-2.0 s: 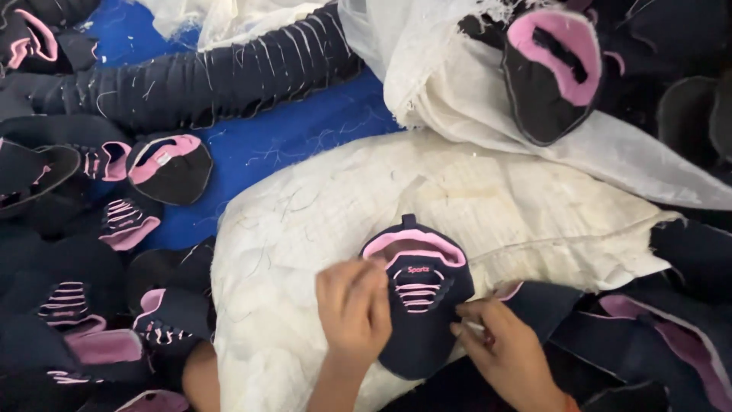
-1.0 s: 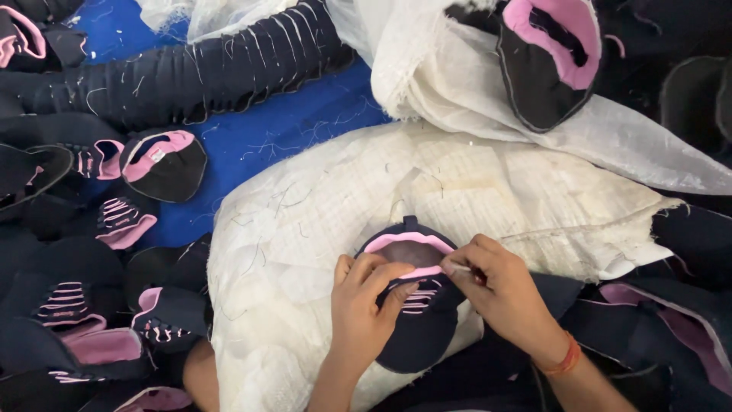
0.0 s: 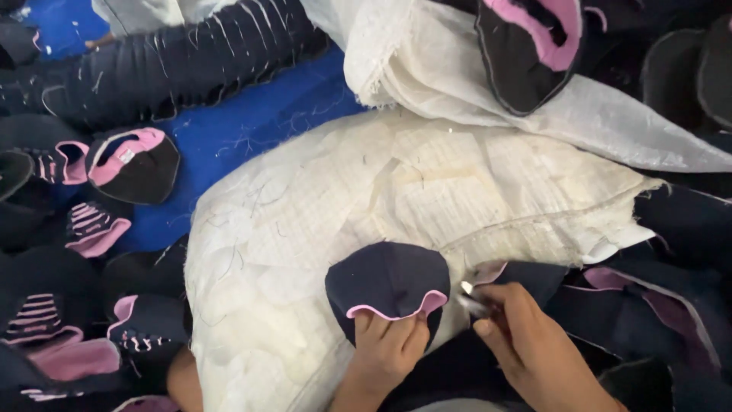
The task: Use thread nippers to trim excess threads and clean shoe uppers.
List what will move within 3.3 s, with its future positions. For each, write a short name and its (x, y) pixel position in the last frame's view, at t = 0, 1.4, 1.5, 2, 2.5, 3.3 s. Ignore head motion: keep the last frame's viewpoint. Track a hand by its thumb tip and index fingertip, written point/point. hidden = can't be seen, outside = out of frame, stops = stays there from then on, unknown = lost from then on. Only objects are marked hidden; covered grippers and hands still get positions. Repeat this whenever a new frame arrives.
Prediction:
navy shoe upper with pink lining: (387, 286) (384, 286) (387, 285) (405, 357) (410, 233) (411, 254)
red-handled thread nippers: (476, 302) (471, 325) (501, 316) (507, 308) (540, 306) (484, 318)
left hand: (421, 319)/(417, 318) (421, 310)/(419, 311) (423, 318)/(421, 313) outside (449, 309)/(444, 287) (361, 315)/(359, 287)
right hand: (477, 326)/(483, 287) (456, 340)/(472, 306) (460, 325)/(481, 290) (463, 305)/(460, 303) (512, 299)/(517, 303) (469, 326)/(474, 296)

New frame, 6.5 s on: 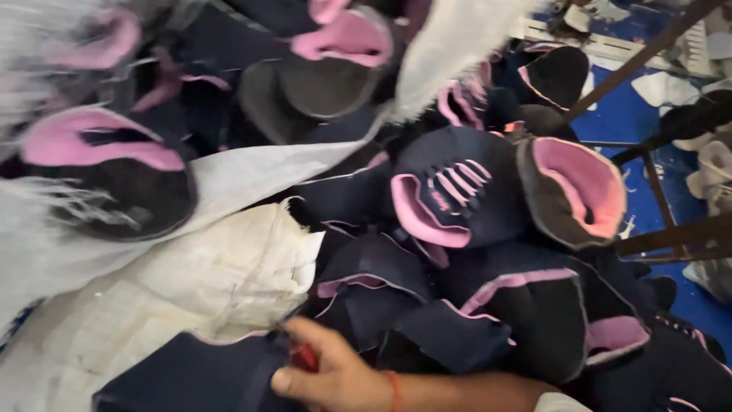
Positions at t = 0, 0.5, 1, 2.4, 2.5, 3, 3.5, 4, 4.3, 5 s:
navy shoe upper with pink lining: (194, 375) (203, 393) (266, 346) (282, 381) outside (248, 411) (247, 364) (226, 388) (286, 411) (451, 339)
red-handled thread nippers: (302, 355) (335, 398) (355, 282) (374, 335) (385, 366) (312, 337) (325, 322) (350, 318) (371, 320) (445, 180)
right hand: (279, 380)/(263, 341) outside/(300, 394) (319, 317)/(315, 276) (329, 352)/(323, 336) (333, 387)/(323, 360) (281, 356)/(274, 351) (294, 335)/(291, 337) (334, 345)/(316, 312) (346, 345)/(339, 326) (444, 186)/(432, 172)

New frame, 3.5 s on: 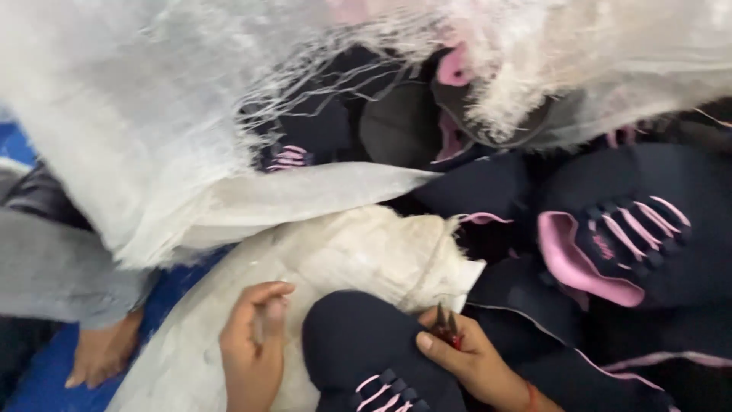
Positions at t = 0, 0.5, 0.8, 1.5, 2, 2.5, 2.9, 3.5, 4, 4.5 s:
navy shoe upper with pink lining: (375, 357) (374, 376) (420, 407) (586, 366) hidden hidden hidden hidden hidden hidden
navy shoe upper with pink lining: (401, 124) (401, 124) (401, 124) (401, 124) (401, 124) (401, 124) (398, 133) (337, 337) (365, 372) (353, 374)
red-handled thread nippers: (447, 328) (482, 329) (504, 334) (590, 200) (651, 201) (626, 204) (635, 210) (637, 200) (548, 326) (416, 354)
left hand: (282, 296)/(284, 290) (294, 325)/(280, 320) (354, 380)/(348, 341) (523, 338)/(524, 314) unknown
right hand: (419, 337)/(413, 338) (468, 353)/(444, 319) (481, 355)/(469, 335) (589, 207)/(574, 191) (618, 199)/(599, 197) (599, 203)/(581, 197) (609, 209)/(588, 202) (608, 200)/(589, 192) (528, 340)/(529, 294) (421, 377)/(421, 336)

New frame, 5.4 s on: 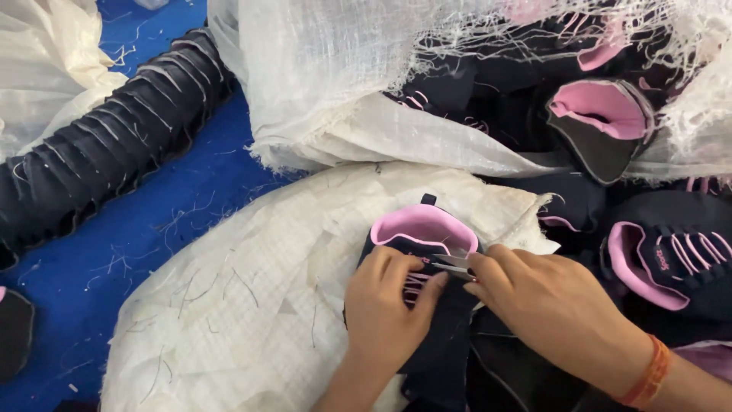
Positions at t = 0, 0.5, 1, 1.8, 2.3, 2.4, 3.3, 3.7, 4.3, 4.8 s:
navy shoe upper with pink lining: (421, 280) (421, 276) (422, 280) (416, 278) (414, 280) (410, 281) (411, 284) (407, 286) (412, 285) (380, 258)
red-handled thread nippers: (454, 265) (463, 262) (463, 266) (501, 272) (447, 272) (443, 268) (455, 250) (451, 261) (477, 256) (591, 249)
left hand: (439, 278)/(421, 269) (416, 267)/(409, 271) (425, 270)/(418, 272) (446, 296)/(455, 284) (401, 268)/(406, 268) (404, 269)/(407, 269) (389, 261)/(375, 248) (351, 254)/(351, 258) (367, 256)/(359, 235) (445, 341)/(443, 303)
right hand: (472, 297)/(477, 266) (482, 292)/(491, 266) (481, 296)/(485, 265) (512, 300)/(516, 264) (475, 304)/(457, 262) (479, 300)/(458, 259) (447, 263)/(450, 236) (445, 272)/(446, 246) (462, 263)/(463, 244) (547, 260)/(532, 225)

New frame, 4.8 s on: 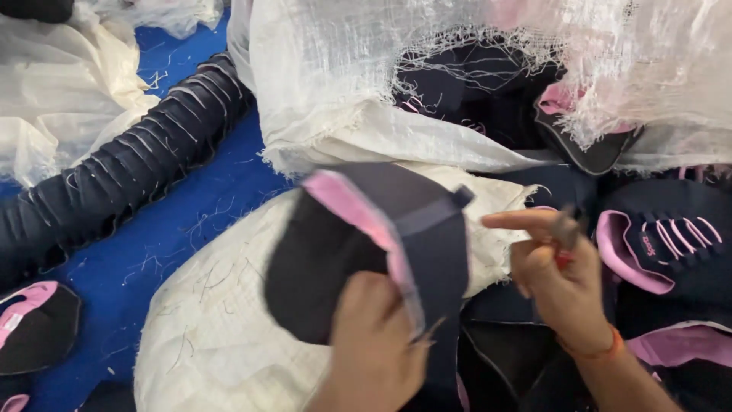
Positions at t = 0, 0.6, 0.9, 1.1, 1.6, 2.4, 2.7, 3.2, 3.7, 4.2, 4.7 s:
navy shoe upper with pink lining: (368, 252) (392, 292) (380, 299) (381, 297) (430, 308) (405, 310) (400, 311) (399, 310) (399, 311) (394, 315) (394, 319)
red-handled thread nippers: (564, 238) (464, 247) (496, 294) (458, 302) (480, 262) (425, 317) (414, 310) (409, 302) (405, 302) (393, 308) (393, 312)
left hand: (431, 330)/(427, 293) (406, 348)/(397, 339) (383, 332)/(385, 289) (391, 332)/(390, 297) (407, 291)/(418, 257) (382, 306)/(389, 295) (378, 301)/(381, 296) (376, 302)/(378, 293) (376, 305)/(384, 295) (254, 331)/(226, 300) (280, 125)/(266, 81)
right hand: (523, 250)/(510, 219) (449, 263)/(454, 239) (443, 321)/(468, 257) (426, 315)/(452, 263) (457, 261)/(470, 245) (424, 329)/(435, 298) (414, 322)/(429, 303) (410, 317)/(419, 302) (406, 311)/(413, 295) (395, 327)/(409, 304) (391, 324)/(406, 306)

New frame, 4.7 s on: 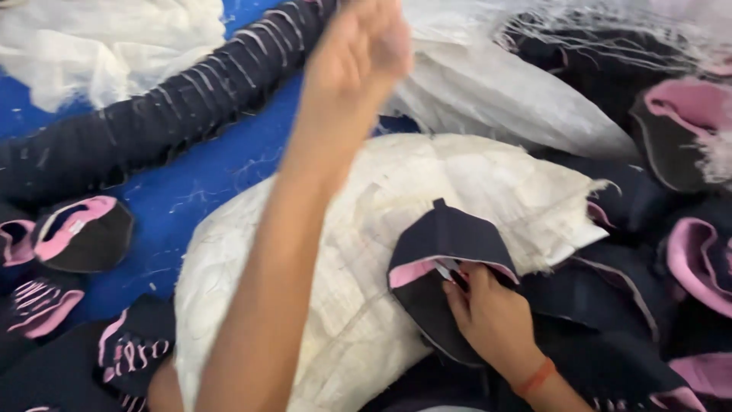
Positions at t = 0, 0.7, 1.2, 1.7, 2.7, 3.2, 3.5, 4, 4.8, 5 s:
navy shoe upper with pink lining: (451, 280) (447, 281) (445, 280) (445, 284) (444, 287) (460, 285) (437, 282) (433, 284) (429, 280) (428, 279)
red-handled thread nippers: (451, 274) (449, 278) (448, 278) (449, 283) (447, 285) (449, 286) (432, 296) (457, 284) (451, 264) (450, 263)
left hand: (403, 51)/(394, 7) outside/(396, 3) (389, 14)/(397, 22) (432, 2)/(436, 8) (331, 35)/(341, 27) (457, 294)/(476, 233) (391, 262)/(401, 219) (397, 267)/(399, 230) (427, 292)/(428, 256) (426, 292)/(428, 257)
right hand: (448, 285)/(465, 271) (443, 288)/(462, 271) (441, 287)/(459, 271) (442, 290)/(459, 273) (440, 294)/(458, 275) (444, 298)/(463, 278) (435, 317)/(445, 285) (449, 297)/(466, 277) (454, 276)/(464, 257) (455, 275)/(464, 258)

